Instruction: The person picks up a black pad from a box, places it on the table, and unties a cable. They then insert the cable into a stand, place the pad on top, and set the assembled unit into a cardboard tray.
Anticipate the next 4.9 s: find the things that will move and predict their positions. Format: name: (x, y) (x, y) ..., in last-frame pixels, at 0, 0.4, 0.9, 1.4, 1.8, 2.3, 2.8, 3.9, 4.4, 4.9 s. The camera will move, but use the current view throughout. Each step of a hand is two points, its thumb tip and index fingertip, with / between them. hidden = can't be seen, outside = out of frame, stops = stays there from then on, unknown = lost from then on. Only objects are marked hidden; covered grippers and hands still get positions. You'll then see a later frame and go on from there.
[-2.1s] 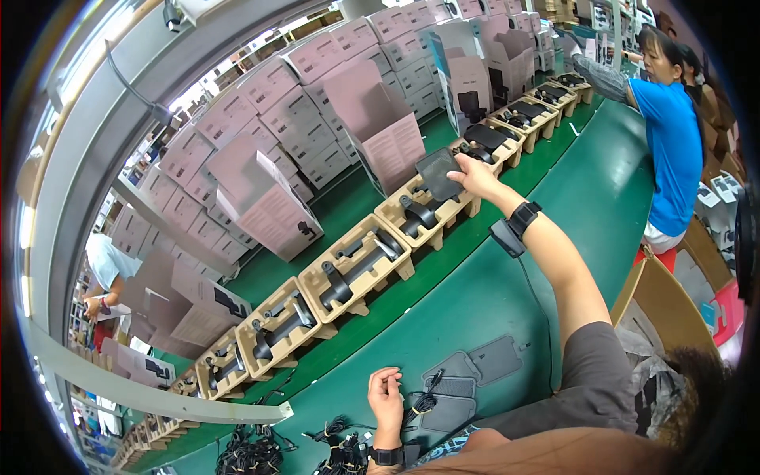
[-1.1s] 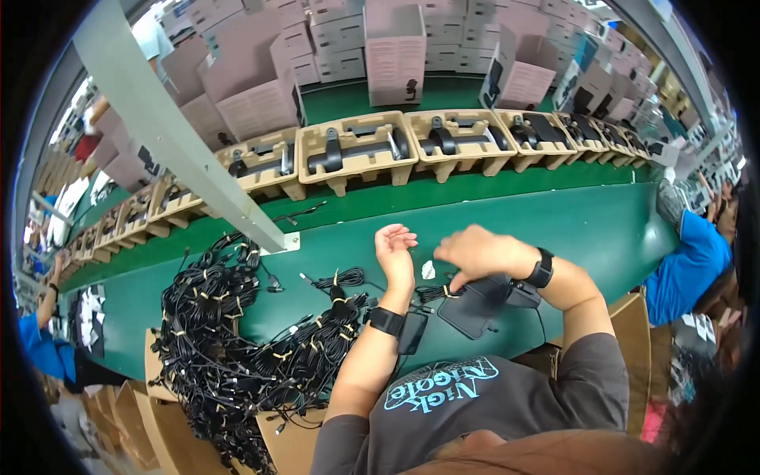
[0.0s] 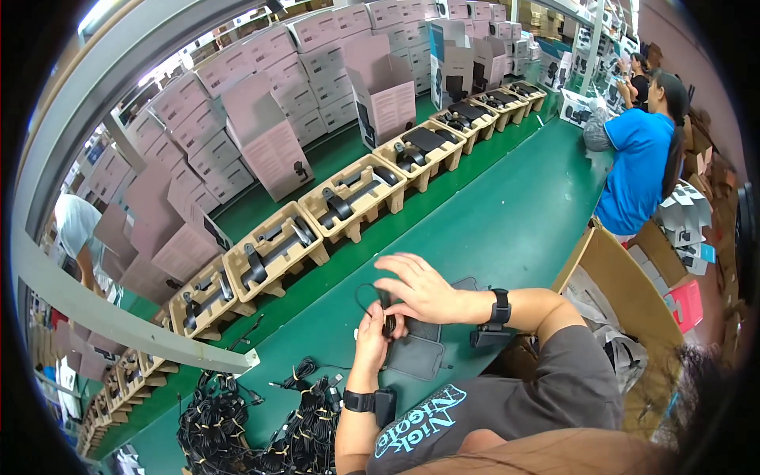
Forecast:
black pad: (463, 287) (463, 287) (463, 287) (463, 287) (463, 287) (463, 287) (445, 323) (360, 178) stops
coiled black cable: (385, 311) (389, 296) (406, 152) (403, 153) (397, 155) (395, 152) (394, 151) hidden hidden hidden
coiled black cable: (299, 373) (299, 373) (299, 373) (299, 373) (299, 373) (299, 373) (299, 373) (299, 373) (264, 397) hidden
left hand: (380, 306)/(396, 300) (374, 310)/(384, 301) (356, 317)/(358, 309) (351, 323)/(354, 315) (346, 330)/(350, 323) (339, 329)/(344, 322) (335, 331)/(340, 325) (334, 335)/(337, 326) (345, 330)/(341, 320) (335, 326)/(329, 308)
right hand: (394, 312)/(378, 289) (410, 288)/(391, 273) (411, 150)/(418, 145) (401, 154)/(410, 148) (398, 159)/(404, 157) (401, 175)/(398, 167) (455, 326)/(446, 300) (366, 179)/(360, 160) (277, 401)/(270, 386) (279, 288)/(282, 289)

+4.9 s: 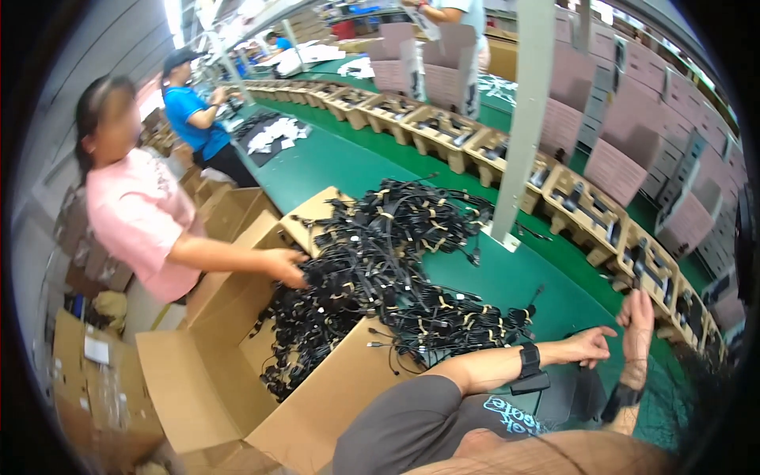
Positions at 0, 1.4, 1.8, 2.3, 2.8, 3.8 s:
black pad: (581, 406) (581, 406) (581, 406) (581, 406) (581, 406) (556, 378)
black pad: (564, 407) (564, 407) (564, 407) (564, 407) (564, 407) (532, 347)
coiled black cable: hidden (698, 302) (690, 292) (684, 289) (687, 298) (692, 299)
left hand: (609, 351)/(615, 337) (586, 328)/(589, 324) (572, 323)/(576, 321) (568, 318)/(570, 315) (566, 318)/(568, 316) (558, 331)/(567, 326)
right hand: (637, 294)/(634, 295) (698, 308)/(704, 307) (685, 294)/(691, 295) (673, 290)/(678, 289) (675, 301)/(676, 299) (568, 368)/(584, 366)

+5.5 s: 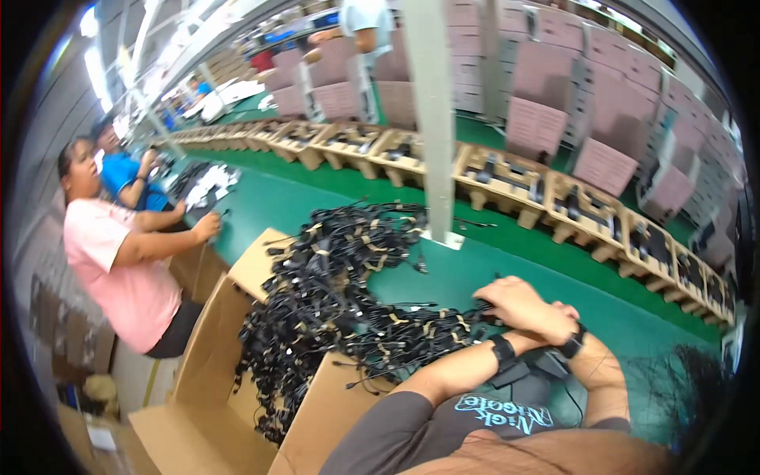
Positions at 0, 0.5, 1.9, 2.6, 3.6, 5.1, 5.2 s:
coiled black cable: (487, 306) (588, 260) (550, 294) (535, 289) (529, 295) (596, 258) (622, 238)
left hand: (566, 328)/(572, 320) (572, 334)/(581, 334) (546, 296)/(542, 302) (521, 277)/(520, 282) (519, 278)/(518, 284) (508, 287)/(508, 281) (506, 288)/(506, 283)
right hand: (479, 320)/(470, 302) (589, 271)/(594, 254) (556, 293)/(552, 281) (546, 293)/(539, 283) (543, 299)/(539, 288) (595, 268)/(600, 260) (621, 250)/(626, 243)

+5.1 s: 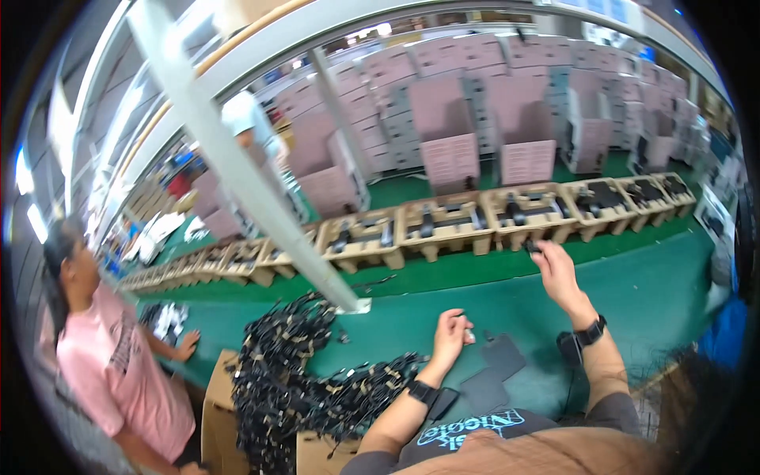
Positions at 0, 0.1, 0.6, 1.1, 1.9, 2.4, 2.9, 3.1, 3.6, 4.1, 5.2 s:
black pad: (503, 356) (503, 356) (503, 356) (503, 356) (465, 339) (444, 329) (546, 189) (544, 192) (539, 198) stops
coiled black cable: (533, 247) (550, 213) (580, 193) (576, 191) hidden hidden hidden hidden hidden hidden hidden
coiled black cable: hidden hidden hidden hidden hidden hidden hidden (356, 373) (351, 354) (396, 295) (420, 298)
left hand: (463, 317)/(462, 312) (461, 319)/(460, 314) (453, 328)/(456, 323) (447, 330)/(451, 326) (459, 329)/(452, 329) (425, 326)/(430, 332) (371, 358)/(358, 336) (355, 382)/(345, 364) (346, 357)/(347, 345) (404, 325)/(394, 299) (407, 333)/(408, 328)
right hand: (536, 257)/(538, 247) (555, 225)/(558, 215) (578, 192)/(587, 192) (576, 193)/(580, 191) (485, 339)/(459, 319) (461, 332)/(448, 308) (552, 191)/(556, 179) (551, 189)/(562, 177) (481, 246)/(478, 233) (397, 301)/(395, 297) (441, 301)/(440, 292)

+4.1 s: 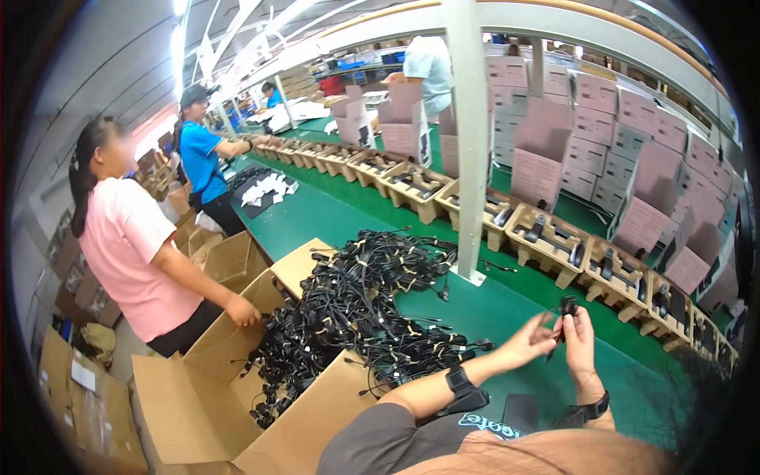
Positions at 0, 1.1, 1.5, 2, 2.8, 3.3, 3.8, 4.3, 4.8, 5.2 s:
black pad: (520, 412) (520, 412) (520, 412) (520, 412) (520, 412) (483, 394) (511, 361) (647, 270) (627, 264) (634, 270)
coiled black cable: (566, 312) (576, 326) (664, 287) (655, 275) (659, 284) hidden hidden hidden hidden hidden
coiled black cable: hidden hidden hidden hidden hidden hidden (403, 311) (481, 329) (482, 332) (488, 319)
left hand: (552, 341)/(552, 313) (533, 347)/(534, 343) (524, 355)/(525, 351) (516, 353)/(518, 351) (508, 344)/(513, 343) (503, 340)/(509, 338) (405, 319)/(404, 307) (466, 330)/(466, 324) (474, 337)/(475, 326) (522, 337)/(527, 327)
right hand: (565, 318)/(563, 313) (590, 340)/(593, 332) (667, 283)/(670, 295) (656, 272)/(658, 280) (659, 287)/(662, 280) (479, 409)/(506, 378) (520, 367)/(534, 355) (645, 267)/(654, 265) (623, 273)/(632, 270) (490, 329)/(503, 314)

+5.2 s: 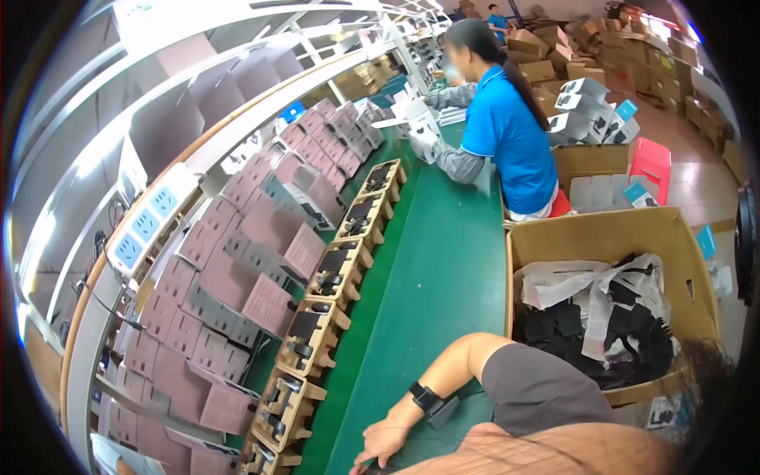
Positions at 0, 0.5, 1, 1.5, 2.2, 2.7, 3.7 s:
coiled black cable: (372, 468) (379, 469) (386, 469) (315, 390) (291, 344) (297, 343) hidden
left hand: (381, 432)/(371, 430) (385, 430)/(376, 425) (378, 439)/(374, 434) (388, 458)/(381, 456) (392, 468)/(387, 465) (391, 474)/(387, 471) outside
right hand: (382, 463)/(363, 454) (363, 460)/(353, 452) (395, 467)/(369, 460) (328, 391)/(317, 385) (299, 348)/(296, 343) (299, 352)/(299, 341) (465, 307)/(462, 289)

